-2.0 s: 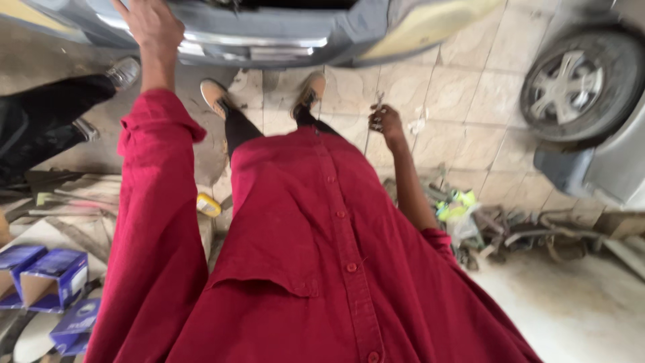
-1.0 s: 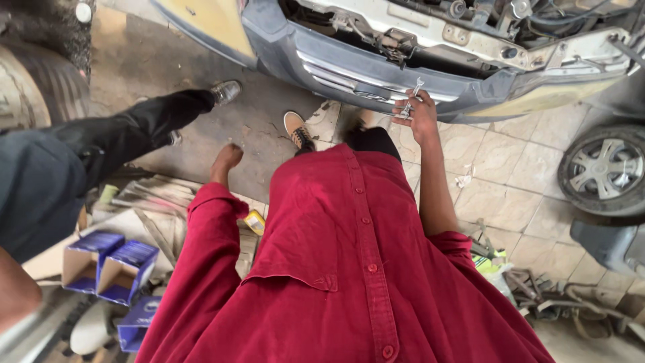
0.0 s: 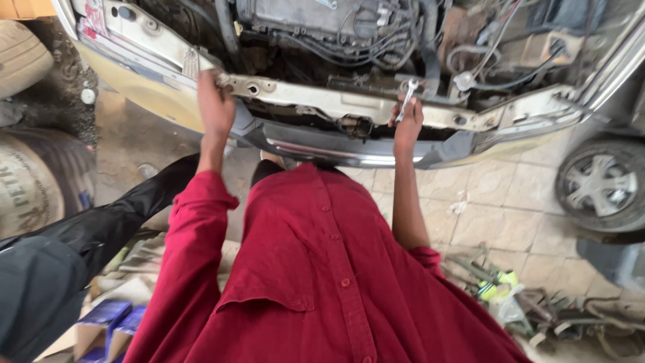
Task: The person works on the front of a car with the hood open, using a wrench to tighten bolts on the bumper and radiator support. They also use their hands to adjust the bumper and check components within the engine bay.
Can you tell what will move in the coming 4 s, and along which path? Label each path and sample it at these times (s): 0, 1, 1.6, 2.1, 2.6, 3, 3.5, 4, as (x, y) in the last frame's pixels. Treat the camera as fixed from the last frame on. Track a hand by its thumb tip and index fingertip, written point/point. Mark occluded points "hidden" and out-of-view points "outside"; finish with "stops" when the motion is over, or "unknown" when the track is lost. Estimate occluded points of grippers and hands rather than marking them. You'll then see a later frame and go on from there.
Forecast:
small silver wrench: (406, 101) (372, 81) (358, 78) hidden hidden hidden (361, 87) (359, 88)
left hand: (222, 88)/(220, 73) (283, 54)/(275, 45) (280, 73)/(267, 60) (281, 84)/(267, 63) (280, 87)/(268, 67) (281, 87)/(268, 66) (280, 87)/(267, 69) (280, 88)/(268, 72)
right hand: (413, 99)/(399, 98) (382, 82)/(378, 89) (366, 74)/(369, 79) (366, 80)/(370, 88) (368, 81)/(370, 85) (368, 81)/(370, 84) (369, 81)/(370, 85) (367, 87)/(368, 92)

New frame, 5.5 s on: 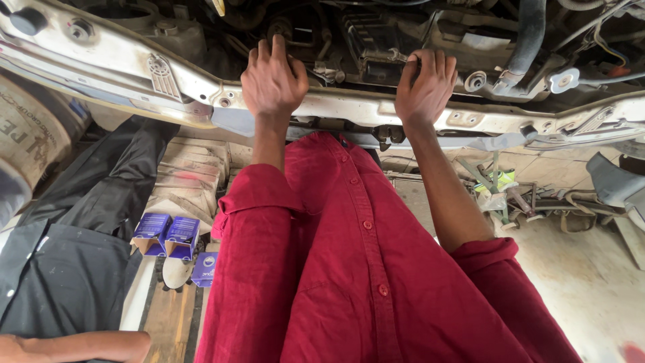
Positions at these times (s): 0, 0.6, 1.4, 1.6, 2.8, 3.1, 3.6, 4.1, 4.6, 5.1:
small silver wrench: (405, 58) (406, 56) (406, 55) (408, 55) (407, 49) (406, 49) (404, 51) (403, 51) (402, 48) (406, 44)
left hand: (290, 60)/(276, 44) (289, 58)/(275, 42) (293, 57)/(281, 40) (293, 57)/(281, 38) (293, 52)/(279, 30) (292, 52)/(279, 36) (287, 53)/(277, 39) (284, 49)/(272, 41) (285, 39)/(268, 15) (283, 38)/(274, 23)
right hand: (414, 59)/(415, 61) (415, 57)/(416, 60) (417, 55)/(417, 57) (416, 56)/(415, 58) (415, 51)/(415, 53) (416, 49)/(415, 52) (413, 53)/(413, 54) (411, 54)/(412, 54) (411, 52)/(414, 51) (412, 47)/(415, 46)

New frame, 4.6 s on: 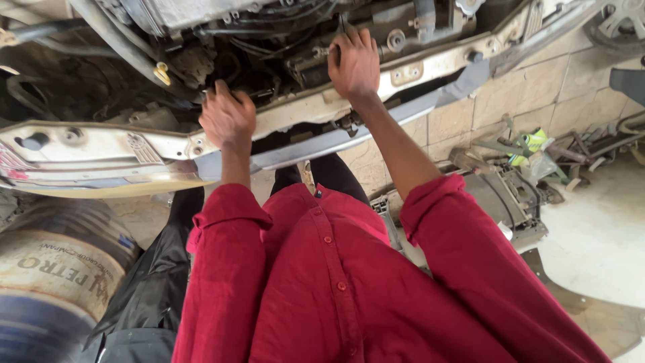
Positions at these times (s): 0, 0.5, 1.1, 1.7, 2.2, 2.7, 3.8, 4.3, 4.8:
small silver wrench: (326, 50) (326, 45) (371, 57) (482, 149) (495, 172) (547, 130) outside hidden hidden
left hand: (237, 91)/(217, 80) (232, 88)/(221, 81) (273, 227)/(251, 216) (304, 137)/(301, 122) (469, 15)/outside outside (459, 10)/outside outside outside
right hand: (335, 49)/(337, 47) (332, 44)/(334, 43) (378, 60)/(377, 50) (488, 145)/(490, 141) (503, 165)/(504, 166) (556, 120)/(554, 122) outside outside unknown

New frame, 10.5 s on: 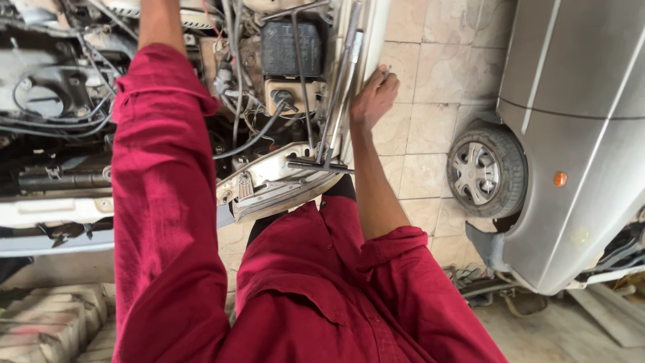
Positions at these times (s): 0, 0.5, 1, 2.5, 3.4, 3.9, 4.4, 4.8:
small silver wrench: (387, 71) (387, 68) (387, 65) (235, 187) outside (8, 241) outside outside
right hand: (388, 56)/(380, 69) (389, 51)/(386, 51) (394, 54)/(389, 52) (222, 182)/(230, 166) outside (3, 239)/outside unknown

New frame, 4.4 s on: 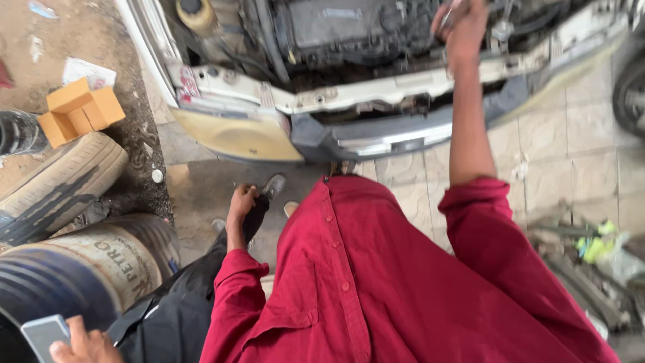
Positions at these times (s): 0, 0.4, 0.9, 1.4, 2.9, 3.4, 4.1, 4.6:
small silver wrench: (362, 100) (352, 81) (363, 101) (399, 162) (409, 220) (441, 144) (452, 165) (429, 114)
left hand: (257, 179)/(258, 180) (272, 90)/(267, 83) (294, 66)/(297, 45) (302, 74)/(295, 64) (300, 65)/(288, 60) (293, 97)/(278, 77) (321, 133)/(314, 109) (394, 134)/(375, 116)

